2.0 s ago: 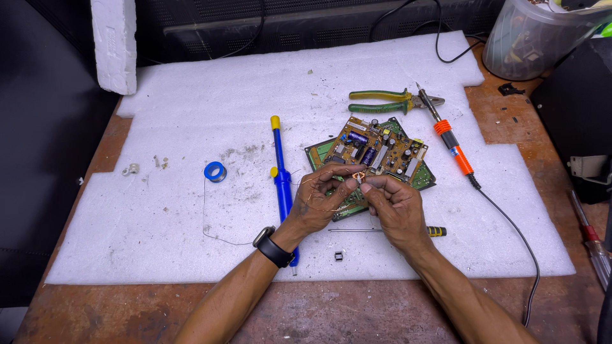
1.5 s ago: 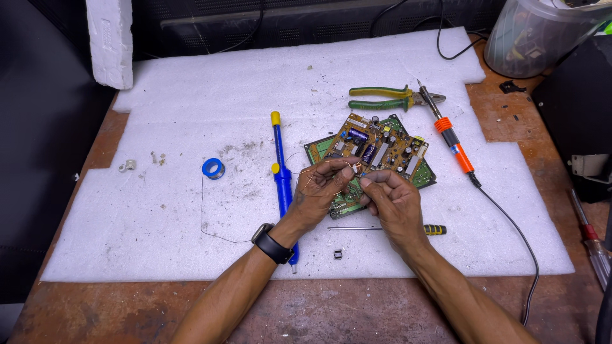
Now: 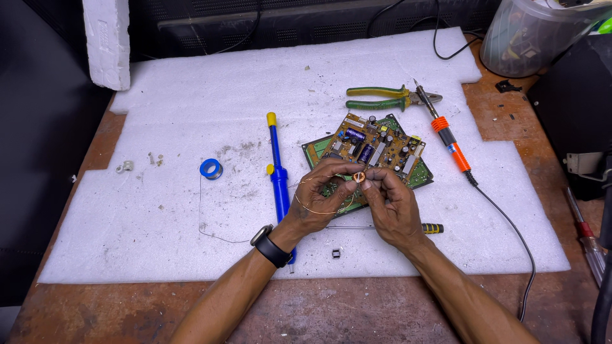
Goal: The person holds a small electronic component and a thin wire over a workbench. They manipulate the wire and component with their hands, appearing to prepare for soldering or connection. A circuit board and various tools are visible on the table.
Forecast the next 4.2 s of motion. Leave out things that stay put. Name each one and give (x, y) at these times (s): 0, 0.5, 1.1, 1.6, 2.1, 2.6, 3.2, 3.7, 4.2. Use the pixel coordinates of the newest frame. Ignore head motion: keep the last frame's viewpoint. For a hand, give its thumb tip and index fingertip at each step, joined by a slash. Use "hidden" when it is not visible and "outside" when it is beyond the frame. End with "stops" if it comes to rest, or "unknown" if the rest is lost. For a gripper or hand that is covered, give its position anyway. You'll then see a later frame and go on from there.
left hand: (357, 181)/(360, 165) (358, 182)/(360, 165) (358, 183)/(359, 167) (364, 187)/(364, 170) (359, 180)/(354, 161) (357, 180)/(350, 175) (354, 179)/(356, 173) (353, 181)/(355, 180) (354, 174)/(353, 172)
right hand: (366, 184)/(361, 179) (362, 182)/(357, 178) (367, 177)/(364, 176) (374, 180)/(372, 176) (371, 175)/(367, 162) (372, 177)/(364, 163) (366, 186)/(361, 168) stops

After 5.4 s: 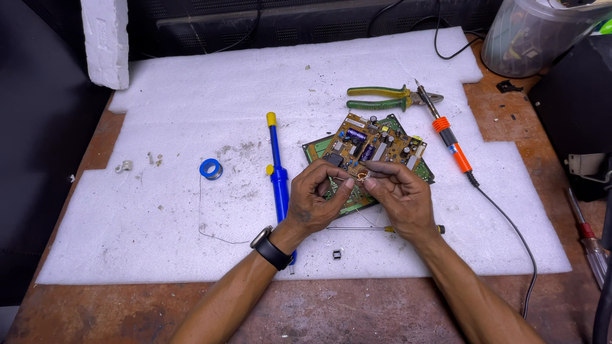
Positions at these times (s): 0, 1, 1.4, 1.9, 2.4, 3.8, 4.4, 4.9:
left hand: (351, 180)/(348, 175) (349, 177)/(344, 176) (346, 175)/(346, 175) (349, 176)/(348, 175) (349, 176)/(348, 173) (351, 180)/(359, 160) (357, 186)/(366, 169) (358, 185)/(365, 165)
right hand: (368, 182)/(369, 164) (361, 188)/(369, 180) (367, 185)/(382, 167) (363, 187)/(376, 164) (363, 188)/(374, 160) (364, 186)/(367, 174) (368, 182)/(368, 178) (365, 187)/(365, 184)

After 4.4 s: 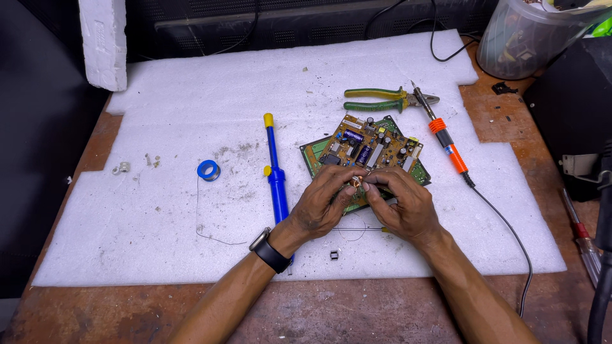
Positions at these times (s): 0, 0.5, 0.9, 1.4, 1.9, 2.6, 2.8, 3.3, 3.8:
small copper coil with trailing wire: (357, 182) (354, 181) (356, 184) (358, 183) (352, 176) (306, 143) (307, 143) (318, 80) (311, 4)
left hand: (354, 186)/(363, 169) (355, 186)/(362, 166) (356, 187)/(365, 168) (353, 186)/(363, 168) (347, 182)/(357, 162) (303, 150)/(308, 132) (304, 146)/(313, 131) (311, 82)/(325, 63) outside
right hand: (365, 183)/(365, 179) (363, 187)/(362, 185) (365, 189)/(364, 186) (368, 188)/(369, 184) (369, 183)/(367, 180) (343, 207)/(334, 198) (339, 170)/(336, 161) (321, 97)/(320, 95) (322, 20)/(320, 17)

